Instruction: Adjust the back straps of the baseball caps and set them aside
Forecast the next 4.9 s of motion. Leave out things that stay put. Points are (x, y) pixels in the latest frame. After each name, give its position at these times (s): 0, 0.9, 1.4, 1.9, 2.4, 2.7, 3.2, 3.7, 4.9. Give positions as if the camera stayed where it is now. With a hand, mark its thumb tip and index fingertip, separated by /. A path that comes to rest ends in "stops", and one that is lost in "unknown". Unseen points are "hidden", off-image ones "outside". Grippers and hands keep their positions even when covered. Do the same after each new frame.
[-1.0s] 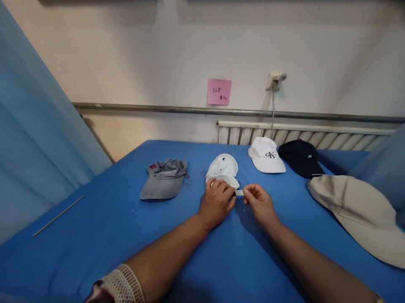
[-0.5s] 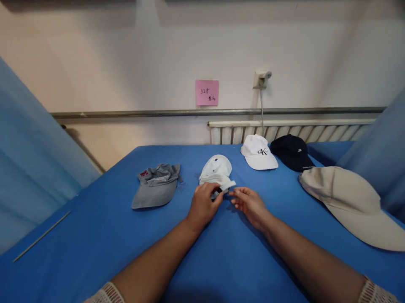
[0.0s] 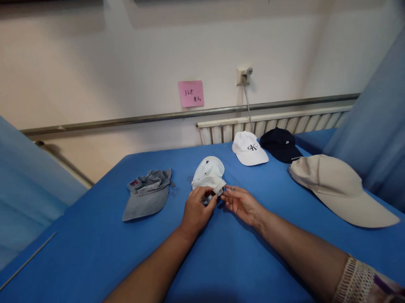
left hand: (215, 197)/(215, 192) (219, 201)/(219, 198) (222, 201)/(221, 197) (221, 201)/(222, 195) (220, 202)/(222, 195) (220, 201)/(224, 195) (218, 198)/(219, 195) (220, 198)/(222, 199) (223, 196)/(225, 190)
right hand: (227, 190)/(227, 186) (227, 189)/(228, 192) (229, 189)/(231, 191) (231, 188)/(234, 190) (226, 191)/(223, 192) (222, 196)/(222, 185) (225, 190)/(229, 191) (224, 191)/(229, 195) (224, 192)/(233, 181)

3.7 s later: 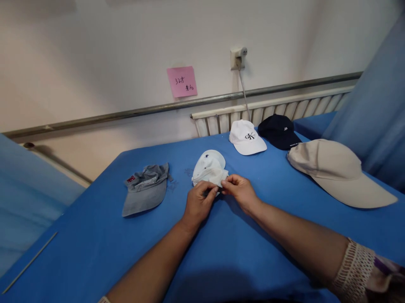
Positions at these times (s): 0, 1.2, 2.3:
left hand: (217, 189)/(219, 191) (220, 187)/(221, 182) (219, 183)/(215, 178)
right hand: (221, 182)/(225, 186) (221, 183)/(229, 172) (222, 181)/(227, 173)

